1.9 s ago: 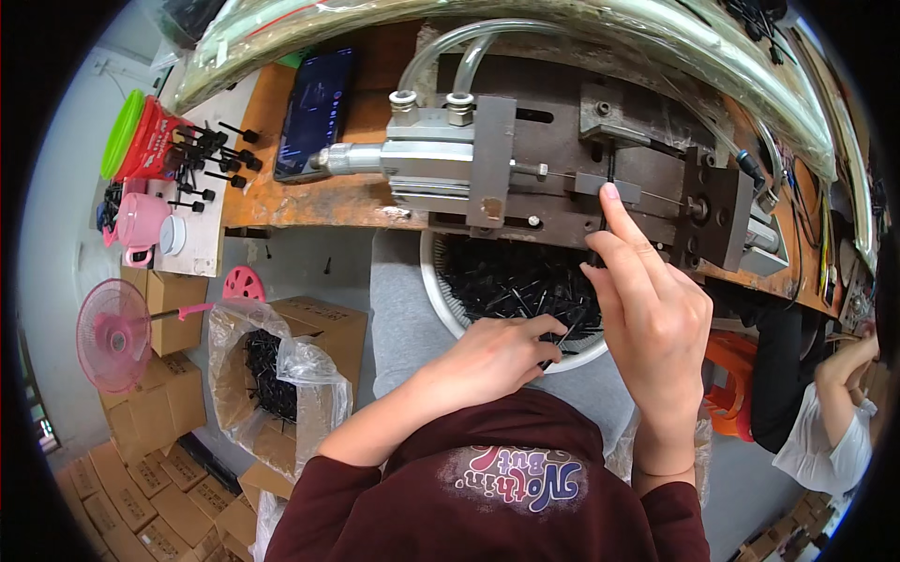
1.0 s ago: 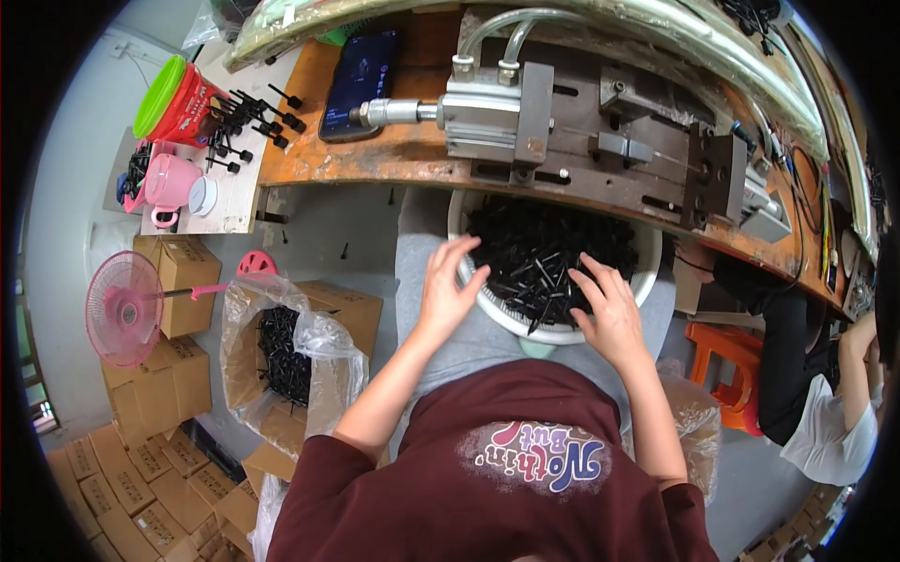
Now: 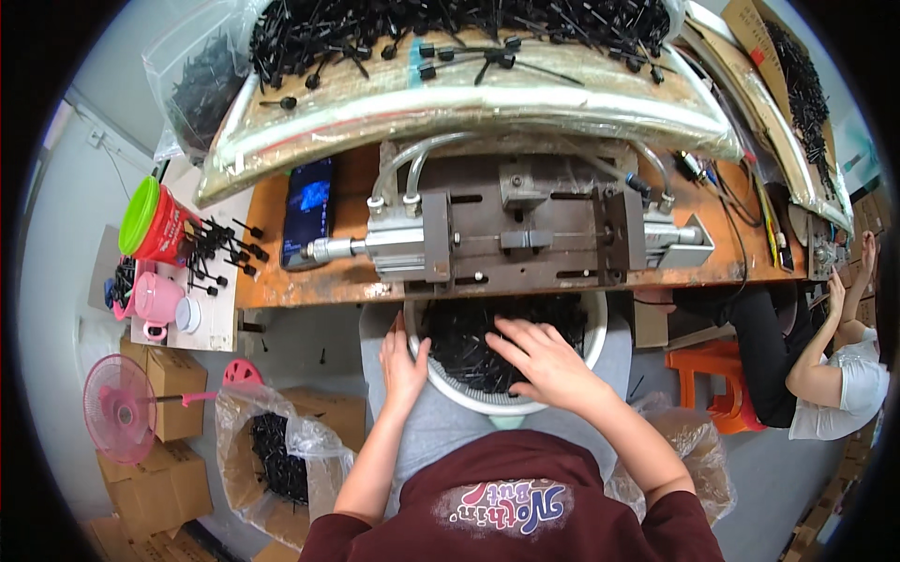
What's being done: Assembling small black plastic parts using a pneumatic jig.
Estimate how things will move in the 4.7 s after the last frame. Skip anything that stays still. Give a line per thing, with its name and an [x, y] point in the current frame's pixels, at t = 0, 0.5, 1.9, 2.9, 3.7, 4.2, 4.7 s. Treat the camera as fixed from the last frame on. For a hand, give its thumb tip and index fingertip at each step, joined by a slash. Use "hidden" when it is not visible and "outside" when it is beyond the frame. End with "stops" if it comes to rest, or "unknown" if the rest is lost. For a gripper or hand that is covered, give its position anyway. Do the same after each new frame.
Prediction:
bunch of black plastic stems: [485, 59] [442, 65] [592, 301] [635, 337] [602, 333] [627, 338] [633, 328]
black plastic stem: hidden hidden [521, 281] [530, 242] hidden hidden hidden
black plastic stem: hidden hidden hidden hidden [586, 303] [540, 272] [532, 235]
left hand: [425, 342]/[398, 315] [451, 371]/[438, 347] [530, 358]/[528, 316] [530, 307]/[531, 284] [566, 379]/[563, 334] [536, 340]/[540, 309] [528, 307]/[532, 279]
right hand: [518, 386]/[494, 339] [482, 58]/[463, 50] [561, 306]/[549, 262] [603, 305]/[611, 288] [588, 331]/[585, 305] [590, 310]/[603, 301] [606, 309]/[617, 302]

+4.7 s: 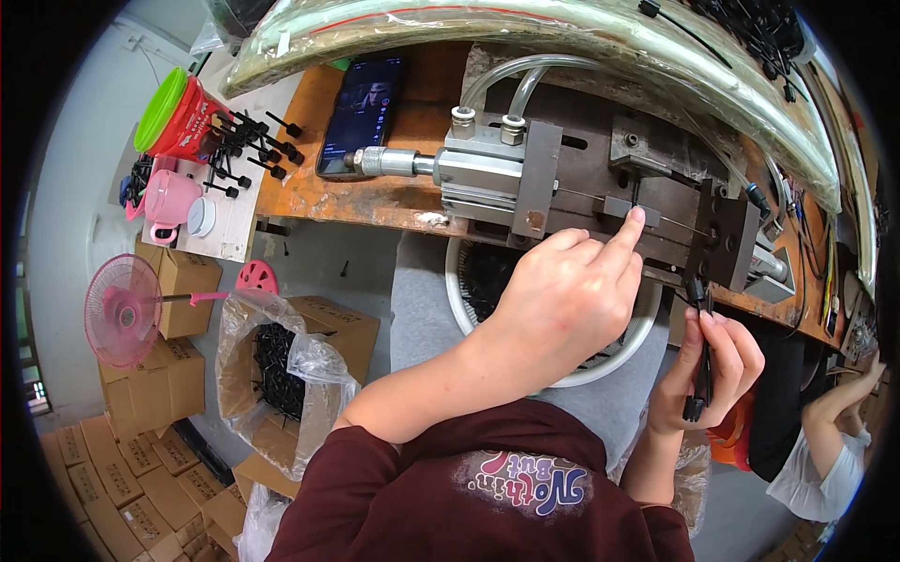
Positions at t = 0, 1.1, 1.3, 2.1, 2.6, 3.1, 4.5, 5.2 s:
bunch of black plastic stems: [699, 344] [667, 315] [675, 301] hidden hidden hidden hidden hidden
black plastic stem: hidden [654, 367] [656, 302] [636, 207] [635, 209] hidden hidden hidden
black plastic stem: hidden hidden hidden [722, 326] [702, 351] [678, 321] [667, 332] [664, 333]
left hand: [608, 289]/[621, 259] [632, 411]/[661, 366] [626, 386]/[651, 351] [605, 290]/[619, 259] [610, 291]/[619, 267] [618, 395]/[648, 365] [602, 409]/[616, 387] [601, 406]/[617, 384]
right hand: [686, 319]/[703, 318] [641, 317]/[663, 301] [661, 306]/[686, 292] [712, 324]/[725, 309] [711, 345]/[700, 340] [679, 319]/[662, 329] [706, 294]/[679, 301] [700, 296]/[672, 304]

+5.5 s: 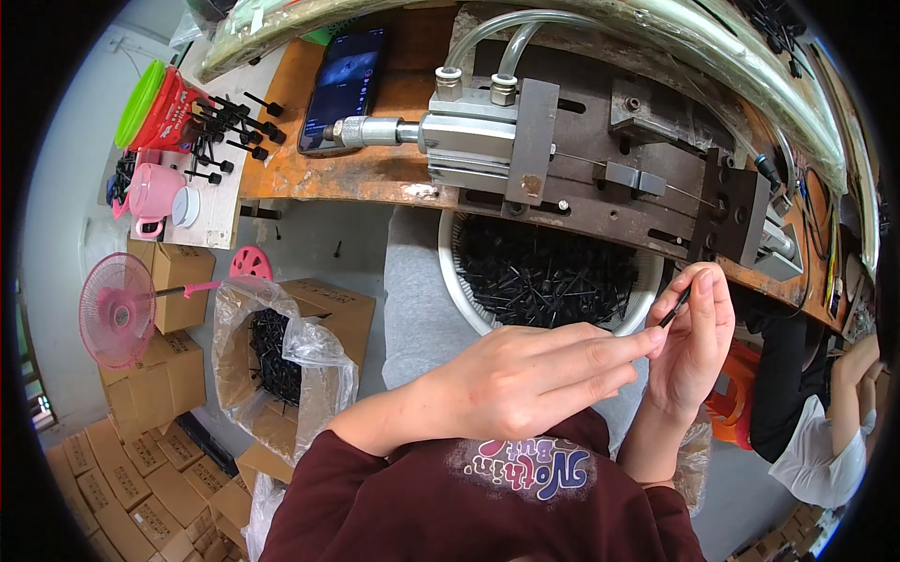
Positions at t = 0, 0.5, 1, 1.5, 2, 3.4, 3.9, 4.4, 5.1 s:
black plastic stem: [672, 309] [670, 309] [665, 308] [652, 313] [647, 312] [636, 174] [631, 213] hidden hidden
left hand: [604, 392]/[623, 366] [603, 385]/[616, 363] [599, 384]/[613, 363] [590, 385]/[609, 363] [590, 382]/[608, 359] [616, 263]/[625, 235] [615, 304]/[619, 280] [572, 356]/[594, 310] [466, 281]/[457, 256]
right hand: [709, 270]/[679, 278] [706, 269]/[675, 278] [698, 271]/[668, 282] [684, 278]/[658, 282] [675, 280]/[651, 284] [645, 357]/[634, 347] unknown

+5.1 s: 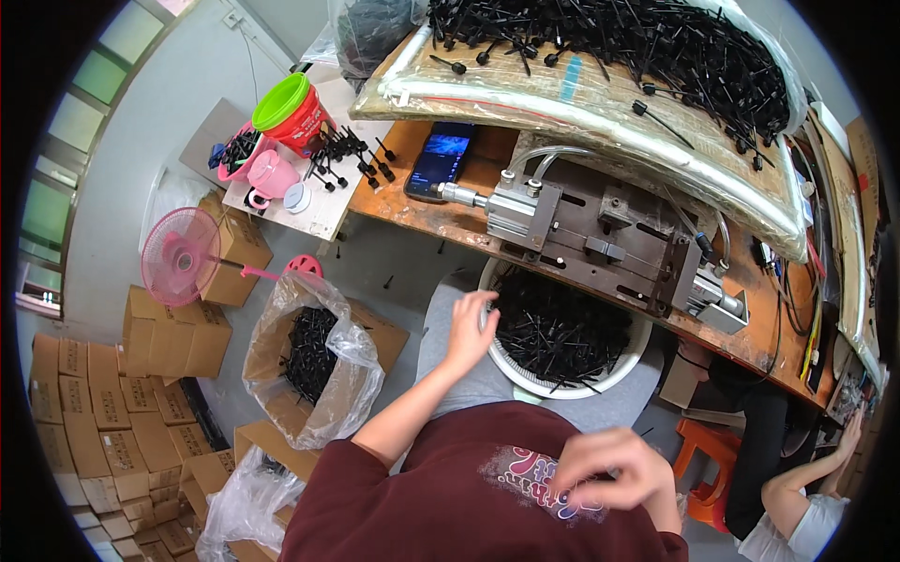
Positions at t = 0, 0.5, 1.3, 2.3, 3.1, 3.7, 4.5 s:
black plastic stem: [662, 124] [662, 124] [662, 124] [662, 124] [662, 124] [675, 125] [601, 271]
left hand: [497, 317]/[494, 295] [493, 298]/[480, 271] [486, 362]/[506, 323] [347, 444]/[426, 410] [473, 394]/[521, 334] [501, 377]/[534, 329] [579, 285]/[601, 251]
right hand: [571, 501]/[559, 489] [568, 393]/[572, 359] [585, 428]/[600, 398] [615, 389]/[619, 379] [685, 257]/[692, 244] [688, 132]/[686, 109] [627, 270]/[627, 235]

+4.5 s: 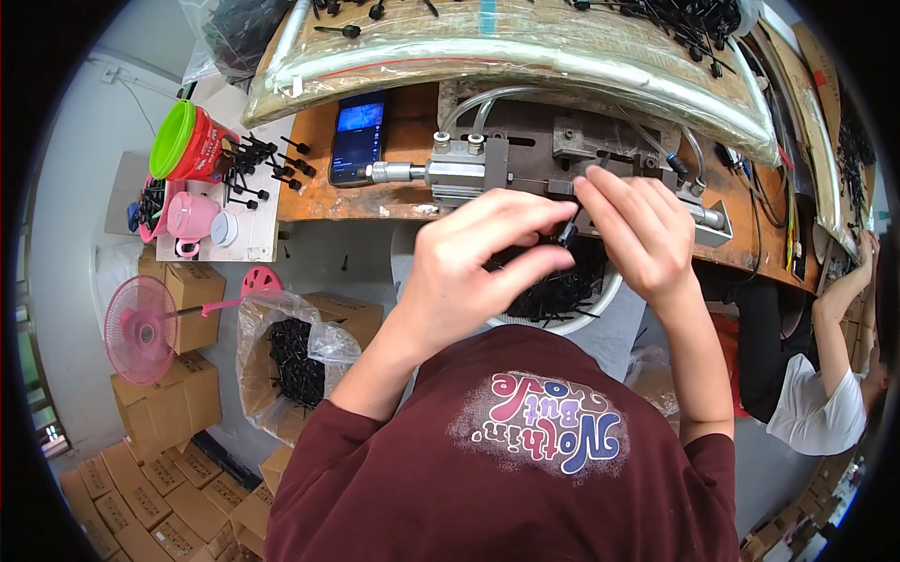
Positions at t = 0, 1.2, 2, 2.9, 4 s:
black plastic stem: [570, 228] [571, 188] [574, 257] hidden hidden
bunch of black plastic stems: hidden hidden hidden outside [589, 23]
left hand: [549, 251]/[566, 210] [563, 246]/[568, 230] [558, 307]/[564, 289] [553, 309]/[570, 269] [580, 310]/[600, 278]
right hand: [596, 216]/[590, 181] [625, 256]/[627, 241] [637, 162]/[636, 148] outside [611, 36]/[616, 14]

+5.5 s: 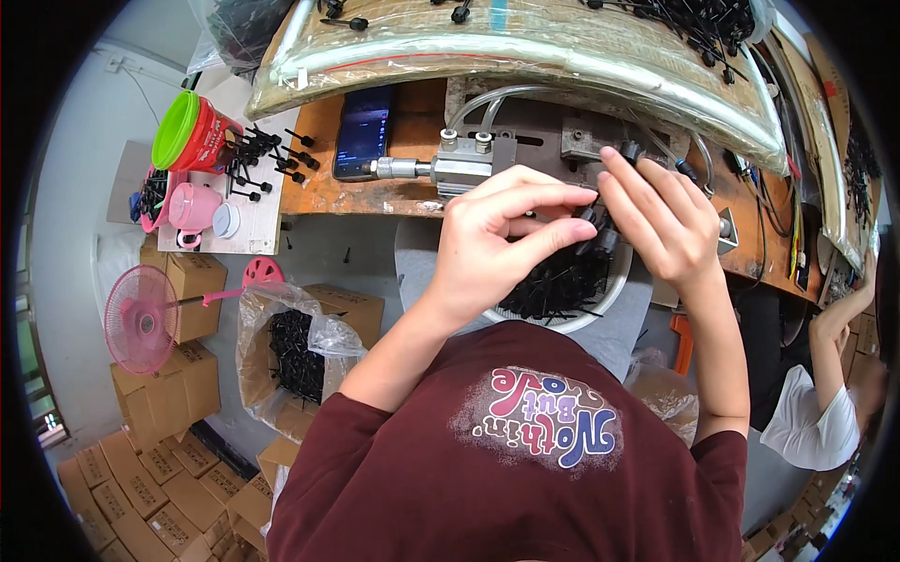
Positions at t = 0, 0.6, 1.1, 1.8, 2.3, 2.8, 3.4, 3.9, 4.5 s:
bunch of black plastic stems: [613, 197] [688, 225] [677, 237] [667, 261] [632, 254] [658, 241] [663, 253] [622, 288] [692, 276]
left hand: [574, 231]/[586, 193] [564, 262]/[569, 243] [570, 248]/[574, 231] [569, 247]/[572, 231] [577, 317]/[588, 274] [566, 267]/[567, 248] [570, 247]/[573, 230] [597, 278]/[615, 251] [574, 277]/[584, 252]
right hand: [624, 195]/[616, 173] [682, 225]/[663, 222] [668, 242]/[646, 253] [669, 253]/[649, 257] [634, 249]/[612, 251] [646, 240]/[625, 237] [663, 249]/[642, 250] [612, 277]/[614, 257] [675, 277]/[658, 273]

